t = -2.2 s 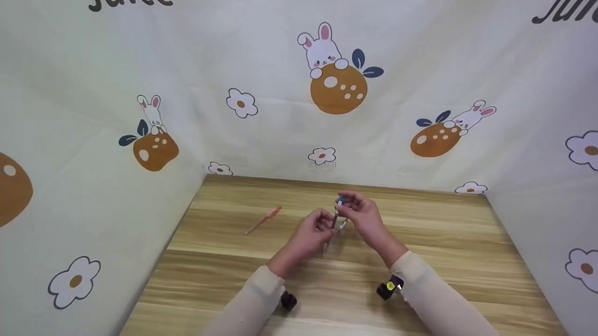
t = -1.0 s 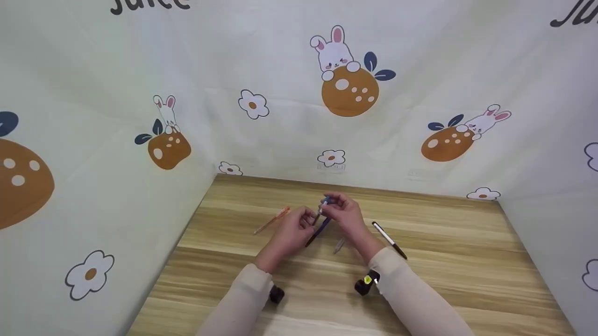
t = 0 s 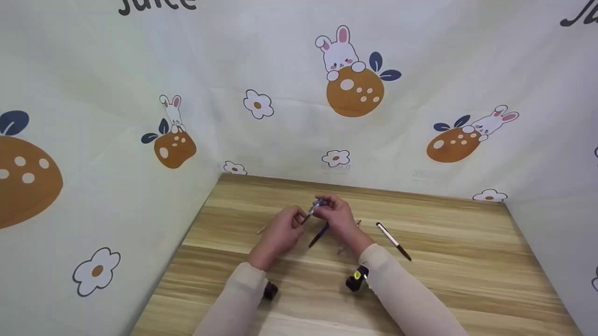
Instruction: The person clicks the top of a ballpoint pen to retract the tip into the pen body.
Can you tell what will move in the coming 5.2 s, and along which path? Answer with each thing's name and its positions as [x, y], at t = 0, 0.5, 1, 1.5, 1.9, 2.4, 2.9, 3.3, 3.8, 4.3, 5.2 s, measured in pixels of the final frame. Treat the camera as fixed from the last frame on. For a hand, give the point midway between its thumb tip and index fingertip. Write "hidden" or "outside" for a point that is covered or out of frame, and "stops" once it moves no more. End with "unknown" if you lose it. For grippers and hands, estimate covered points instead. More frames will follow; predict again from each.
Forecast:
light blue ballpoint pen: [305, 219] [300, 220] [297, 219] [294, 221] stops
left hand: [301, 227] [295, 226] [292, 224] [286, 227] [284, 227] [283, 229] [282, 230] [282, 230] [288, 227] [304, 230] [318, 234]
right hand: [311, 206] [308, 206] [306, 206] [304, 210] [305, 211] [304, 212] [306, 212] [309, 214] [319, 217] [329, 220] [336, 225]

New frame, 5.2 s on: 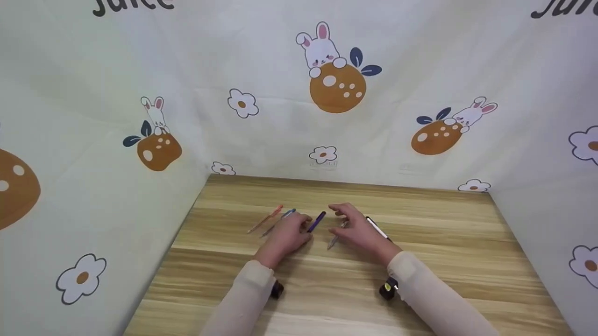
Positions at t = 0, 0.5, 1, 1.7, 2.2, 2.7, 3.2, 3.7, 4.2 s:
purple ballpoint pen: [313, 226] [313, 227] [312, 228] [317, 222] [323, 220] [328, 221] [330, 219] [334, 218] [339, 216]
left hand: [308, 231] [309, 233] [308, 235] [312, 229] [318, 226] [322, 228] [325, 227] [330, 225] [334, 225]
right hand: [325, 221] [328, 221] [327, 221] [332, 209] [333, 207] [334, 206] [334, 204] [337, 201] [339, 199]

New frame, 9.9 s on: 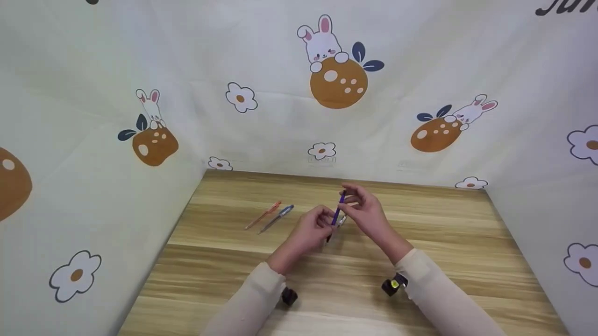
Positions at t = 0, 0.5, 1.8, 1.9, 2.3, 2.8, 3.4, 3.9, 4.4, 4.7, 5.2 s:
purple ballpoint pen: [336, 216] [332, 216] [306, 221] [305, 221] [302, 223] [293, 226] [288, 227] stops
left hand: [330, 226] [323, 226] [302, 230] [300, 230] [295, 231] [289, 230] [284, 229] stops
right hand: [336, 198] [333, 200] [319, 206] [318, 206] [314, 209] [305, 213] [302, 214] [300, 216] unknown

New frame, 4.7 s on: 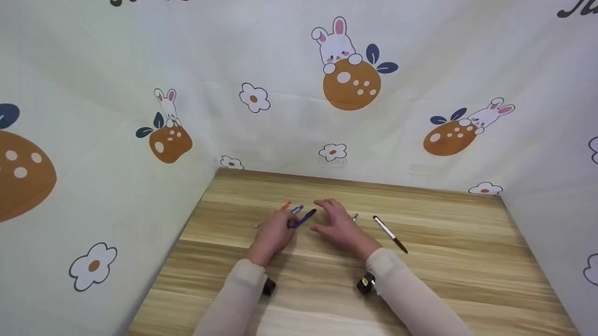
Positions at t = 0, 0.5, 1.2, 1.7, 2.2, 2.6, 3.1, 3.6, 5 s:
left hand: [291, 229] [292, 228] [311, 225] [325, 229] [334, 231] [340, 232] [342, 235] [341, 236] [351, 227]
right hand: [309, 217] [315, 216] [333, 218] [345, 219] [350, 221] [353, 221] [356, 223] [356, 223] [363, 206]

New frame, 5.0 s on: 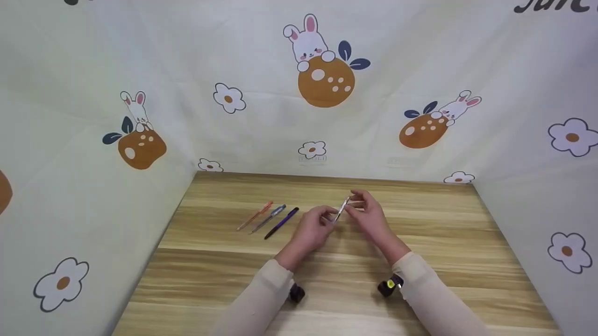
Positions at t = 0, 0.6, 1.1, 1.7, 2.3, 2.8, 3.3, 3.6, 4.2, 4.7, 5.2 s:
right hand: [344, 202] [341, 201] [340, 197] [339, 194] [337, 193] [336, 193] [337, 193] [336, 193] [337, 192] [337, 194] [333, 196]

